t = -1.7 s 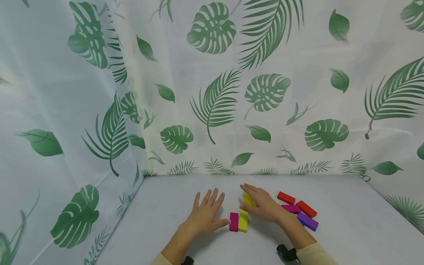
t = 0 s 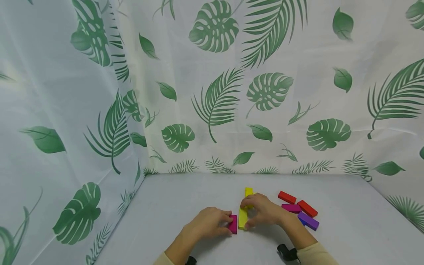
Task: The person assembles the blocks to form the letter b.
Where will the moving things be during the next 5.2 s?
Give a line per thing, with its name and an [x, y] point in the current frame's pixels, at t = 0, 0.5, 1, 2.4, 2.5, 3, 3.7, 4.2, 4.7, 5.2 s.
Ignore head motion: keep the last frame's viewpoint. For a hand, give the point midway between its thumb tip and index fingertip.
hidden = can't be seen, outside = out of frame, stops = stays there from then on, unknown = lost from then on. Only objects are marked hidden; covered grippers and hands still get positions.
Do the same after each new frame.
magenta block: [233, 225] [232, 226] [231, 229] [234, 241] stops
yellow block: [242, 217] [241, 215] [239, 213] [236, 214] [236, 215] [235, 216] stops
left hand: [240, 228] [239, 229] [237, 231] [240, 244] stops
right hand: [249, 217] [248, 215] [246, 214] [243, 214] [243, 215] [241, 216] [240, 217] stops

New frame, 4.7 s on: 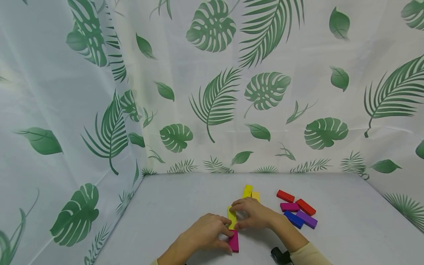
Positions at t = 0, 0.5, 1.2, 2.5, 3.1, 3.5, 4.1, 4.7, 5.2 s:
right hand: [238, 219] [238, 219] [238, 218] [249, 198] [253, 196] [253, 198] [249, 196] stops

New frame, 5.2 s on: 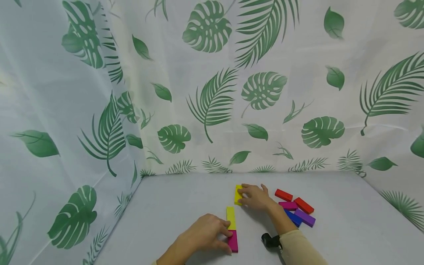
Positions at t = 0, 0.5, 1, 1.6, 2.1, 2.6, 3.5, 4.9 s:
yellow block: [239, 194] [235, 195] [233, 195] [231, 196] stops
right hand: [245, 196] [242, 196] [240, 196] [238, 198] stops

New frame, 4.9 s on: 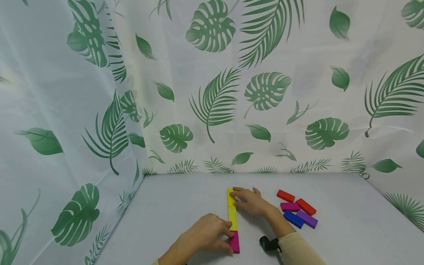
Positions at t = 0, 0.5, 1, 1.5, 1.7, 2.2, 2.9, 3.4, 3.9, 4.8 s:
pale orange-yellow block: hidden hidden hidden hidden [256, 198] [256, 198] [256, 198] [255, 199] [254, 198] [246, 192]
right hand: [238, 199] [238, 200] [241, 195] [246, 191] [250, 191] [255, 191] [258, 194] [261, 199] [261, 198] [253, 192]

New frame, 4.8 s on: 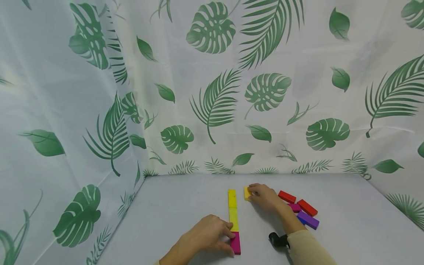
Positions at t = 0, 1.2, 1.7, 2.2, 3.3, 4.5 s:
pale orange-yellow block: [247, 193] [238, 186] [236, 183] [234, 183] [230, 183] [230, 184]
right hand: [254, 193] [246, 187] [244, 185] [243, 184] [240, 184] [239, 184]

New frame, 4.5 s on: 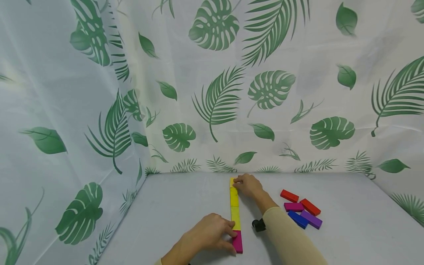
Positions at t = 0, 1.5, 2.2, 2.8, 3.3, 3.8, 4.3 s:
right hand: [241, 183] [242, 180] [244, 186] [250, 186] [256, 186] [264, 185] [273, 187]

